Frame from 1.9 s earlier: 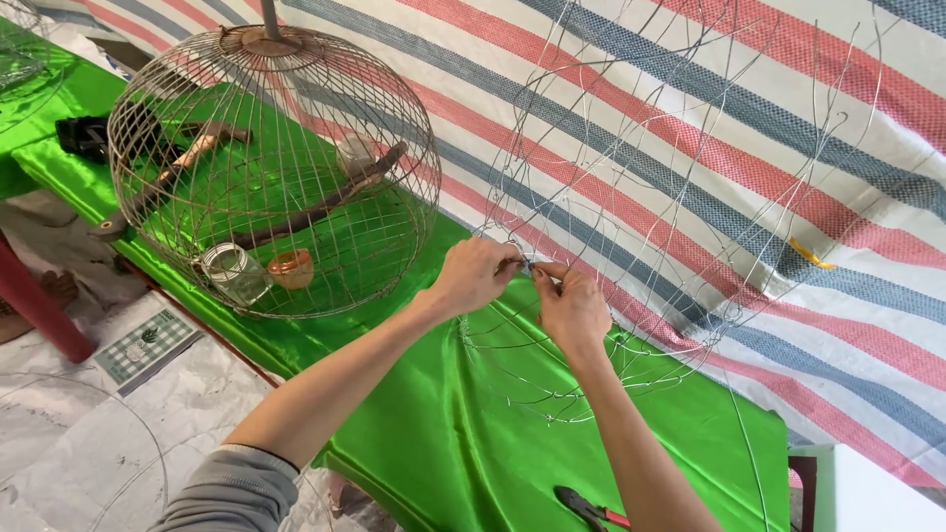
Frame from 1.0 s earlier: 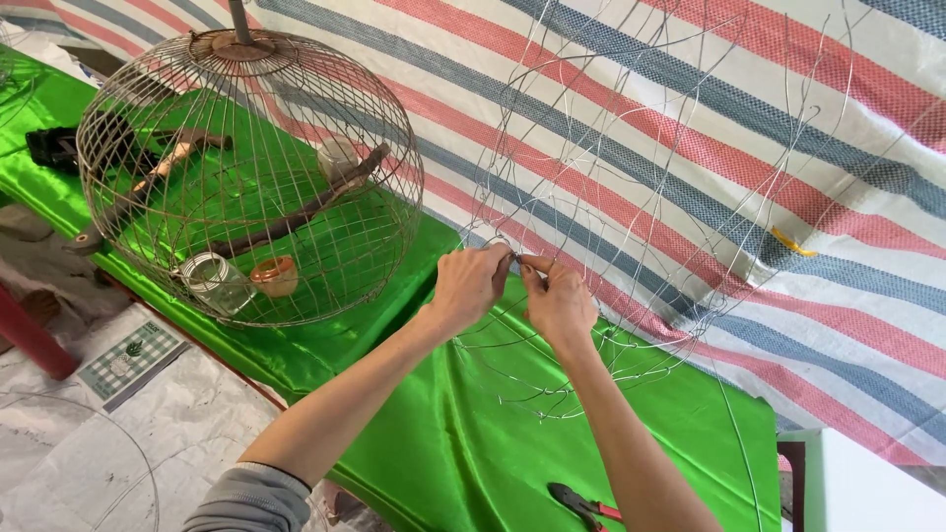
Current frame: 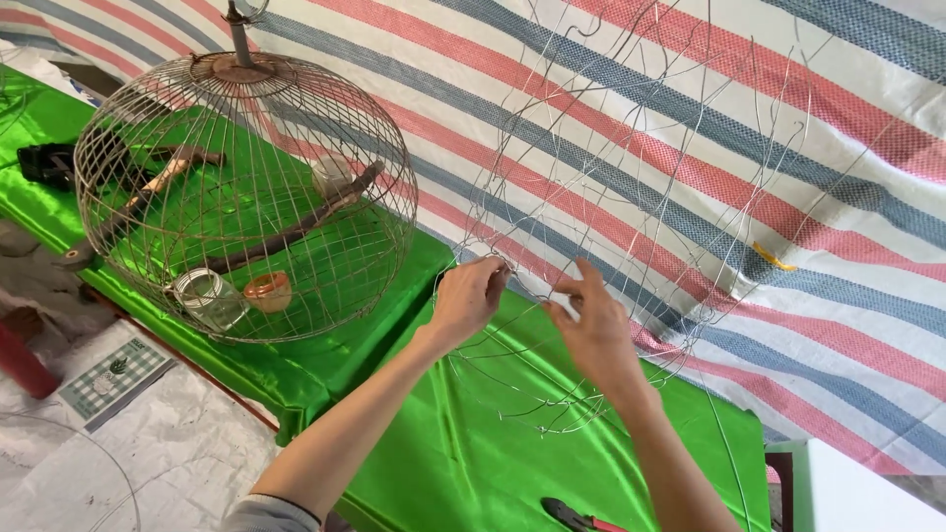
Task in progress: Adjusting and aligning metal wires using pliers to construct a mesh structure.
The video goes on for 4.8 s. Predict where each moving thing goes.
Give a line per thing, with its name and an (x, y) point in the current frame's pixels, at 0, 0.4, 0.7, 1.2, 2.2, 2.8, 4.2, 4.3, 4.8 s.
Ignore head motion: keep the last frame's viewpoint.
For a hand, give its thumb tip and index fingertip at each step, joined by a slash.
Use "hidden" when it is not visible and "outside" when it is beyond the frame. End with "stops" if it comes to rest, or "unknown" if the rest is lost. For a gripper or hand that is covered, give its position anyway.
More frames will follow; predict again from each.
unfinished wire mesh frame: (613, 236) (617, 237) (609, 237) (610, 240) (619, 241) (608, 248) (646, 281) (644, 282) (637, 281)
left hand: (503, 273)/(505, 276) (498, 277)/(503, 280) (496, 291)/(503, 290) (477, 283)/(485, 275) (473, 252)/(477, 243) (487, 242)/(496, 246) (518, 311)/(520, 321) (514, 313)/(518, 321) (519, 324)/(527, 312)
right hand: (548, 302)/(575, 261) (537, 277)/(540, 244) (522, 307)/(531, 267) (516, 304)/(523, 290) (522, 315)/(520, 297) (529, 319)/(523, 297) (603, 370)/(578, 358) (599, 365)/(574, 361) (587, 368)/(573, 364)

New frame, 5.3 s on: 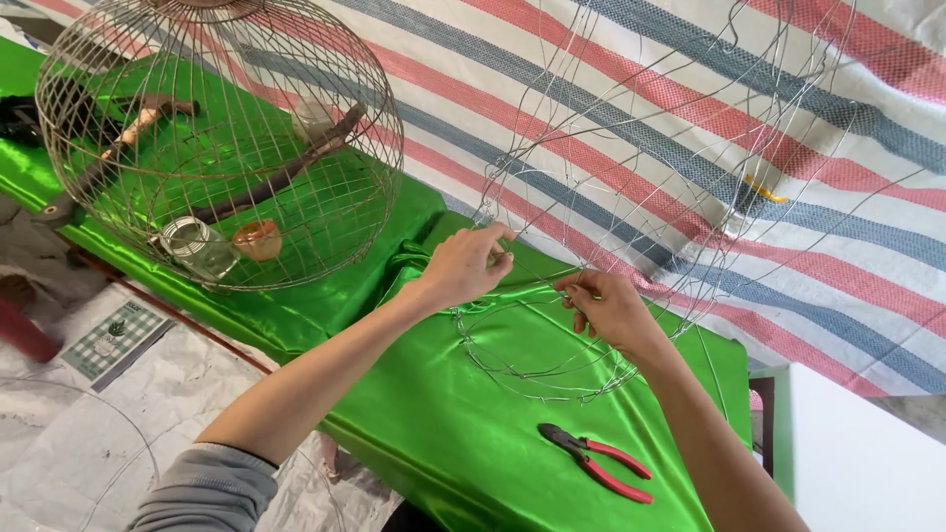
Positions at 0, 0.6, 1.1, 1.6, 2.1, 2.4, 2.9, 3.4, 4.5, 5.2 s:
left hand: (507, 262)/(516, 245) (538, 278)/(534, 274) (516, 262)/(518, 265) (515, 256)/(508, 271) (518, 264)/(509, 269) (520, 266)/(510, 272) (520, 260)/(511, 271) (535, 268)/(512, 276) (543, 270)/(530, 290) (541, 274)/(532, 289)
right hand: (573, 293)/(558, 289) (566, 291)/(553, 288) (558, 285)/(547, 284) (567, 283)/(548, 290) (558, 278)/(547, 287) (559, 280)/(551, 286) (557, 269)/(548, 273) (555, 272)/(549, 280) (556, 273)/(543, 269) (557, 256)/(542, 265)

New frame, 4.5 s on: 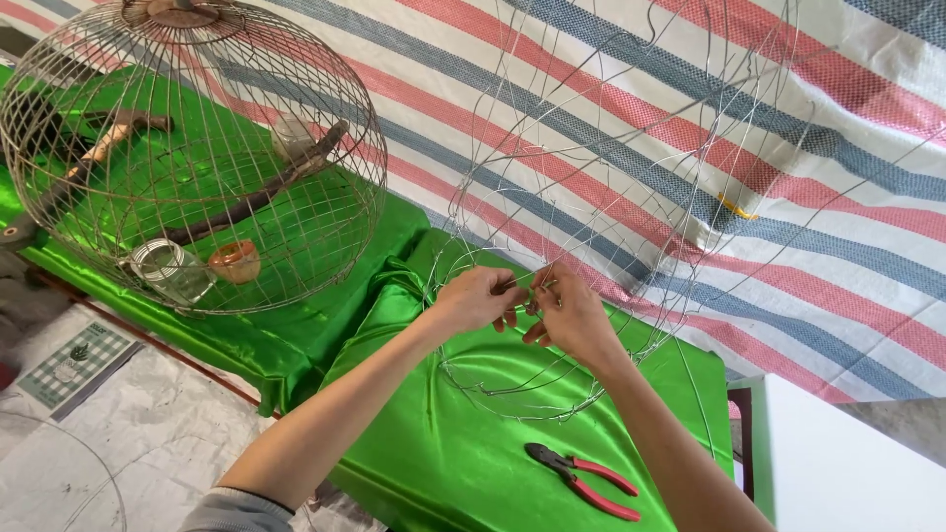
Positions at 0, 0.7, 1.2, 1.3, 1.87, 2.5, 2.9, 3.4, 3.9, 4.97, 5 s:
unfinished wire mesh frame: (594, 219) (593, 220) (594, 221) (594, 220) (597, 213) (599, 211) (605, 210) (611, 205) (637, 204) (612, 224) (610, 226)
left hand: (529, 291)/(516, 311) (527, 295)/(518, 310) (522, 293)/(518, 291) (493, 295)/(499, 278) (442, 343)/(435, 324) (445, 345)/(441, 317) (445, 376)/(440, 346) (418, 292)/(424, 284) (429, 278)/(429, 261) (483, 320)/(494, 309) (485, 323)/(495, 313)
right hand: (542, 294)/(529, 290) (543, 277)/(528, 285) (527, 309)/(523, 291) (529, 307)/(525, 291) (549, 283)/(543, 265) (556, 270)/(553, 253) (576, 263)/(570, 247) (591, 251)/(587, 233) (627, 239)/(624, 221) (551, 301)/(547, 285) (549, 304)/(546, 287)

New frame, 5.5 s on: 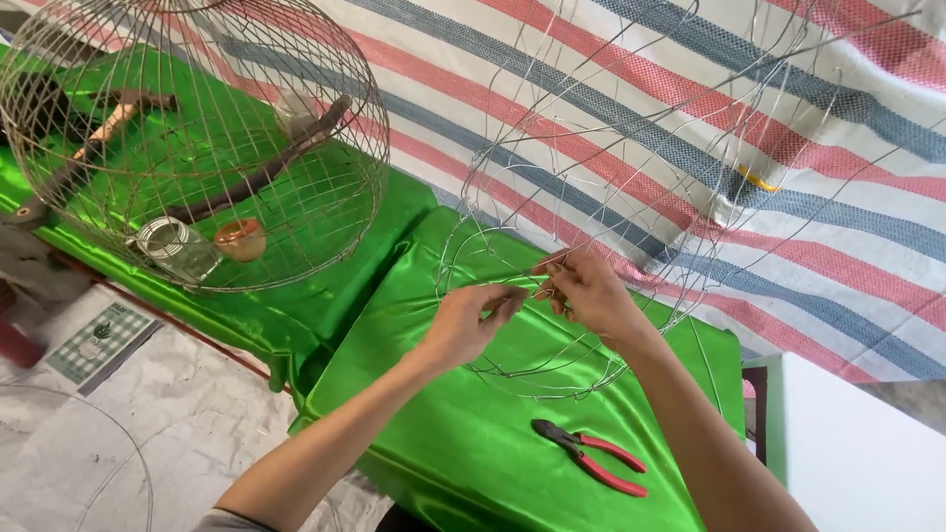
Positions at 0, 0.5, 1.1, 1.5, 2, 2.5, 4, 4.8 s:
unfinished wire mesh frame: (603, 199) (596, 201) (592, 201) (589, 201) (588, 202) (587, 199) stops
left hand: (515, 306)/(527, 294) (519, 299)/(532, 296) (521, 299)/(536, 302) (513, 273)/(530, 298) (512, 266)/(531, 283) (520, 264)/(530, 278) (529, 271)/(531, 277) (533, 278)/(534, 282)
right hand: (551, 274)/(536, 271) (549, 290)/(522, 261) (548, 289)/(523, 262) (539, 286)/(514, 254) (540, 279)/(521, 251) (541, 261)/(528, 260) (542, 259)/(534, 267) (543, 277)/(558, 262)

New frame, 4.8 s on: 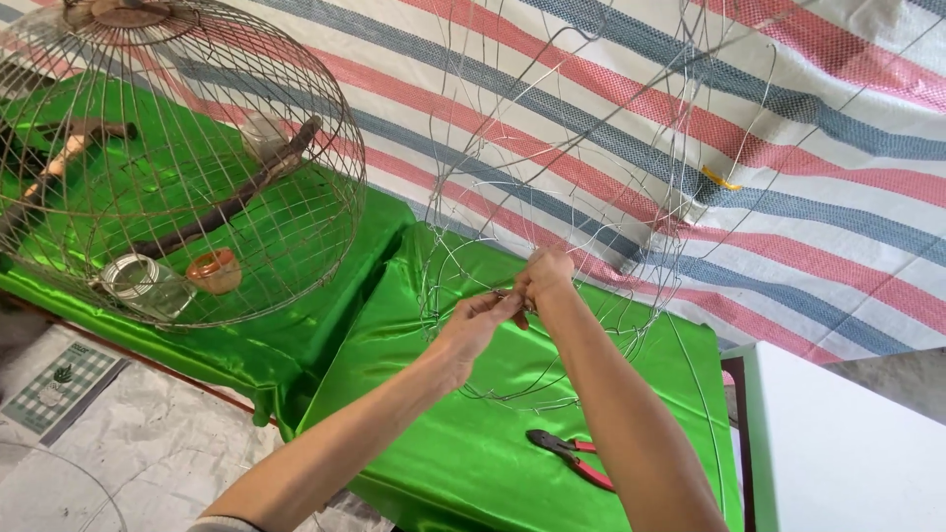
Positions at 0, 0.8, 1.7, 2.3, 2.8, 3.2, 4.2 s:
left hand: (523, 298)/(524, 300) (524, 309)/(530, 327) (519, 301)/(530, 315) (522, 284)/(527, 304) (427, 331)/(436, 328) (432, 342)/(442, 345) (443, 342)/(449, 354)
right hand: (528, 289)/(541, 273) (589, 232)/(564, 236) (565, 190)/(544, 205) (527, 303)/(521, 292) (528, 302)/(523, 295) (538, 280)/(534, 271) (529, 293)/(526, 287)

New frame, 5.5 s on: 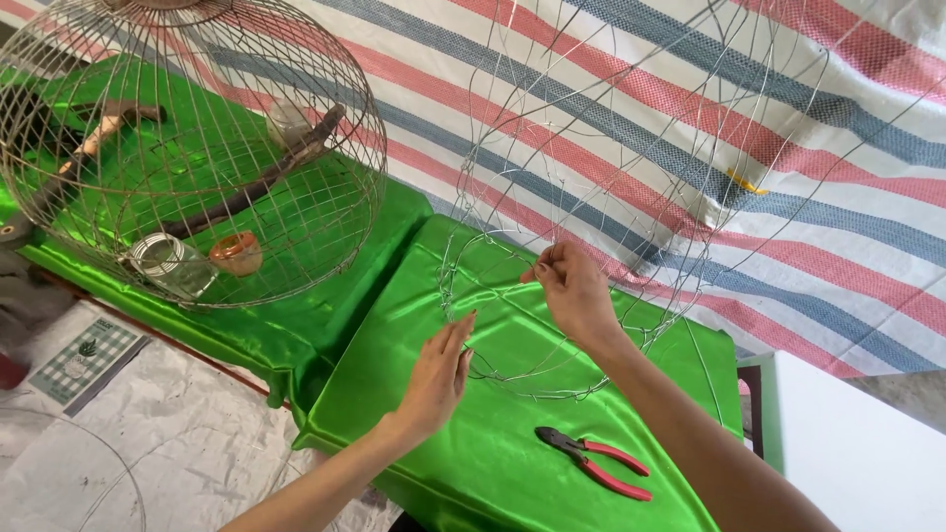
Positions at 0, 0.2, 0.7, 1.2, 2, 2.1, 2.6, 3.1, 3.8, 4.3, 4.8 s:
red-handled pliers: (587, 457) (587, 457) (587, 457) (587, 457) (587, 457) (587, 457) (587, 457) (587, 457) (593, 473) (668, 377) (623, 295)
left hand: (465, 352)/(475, 320) (463, 353)/(476, 326) (462, 355)/(479, 330) (461, 321)/(474, 302) (517, 254)/(515, 255) (522, 260)/(522, 258) (537, 268)/(544, 265) (539, 252)/(551, 266) stops
right hand: (533, 274)/(532, 271) (536, 268)/(533, 265) (531, 266)/(530, 263) (549, 261)/(537, 266) (545, 260)/(534, 255) (545, 263)/(533, 253) (555, 265)/(544, 237) (616, 480)/(617, 444) (626, 486)/(616, 460) (673, 407)/(681, 401) (633, 316)/(658, 308)

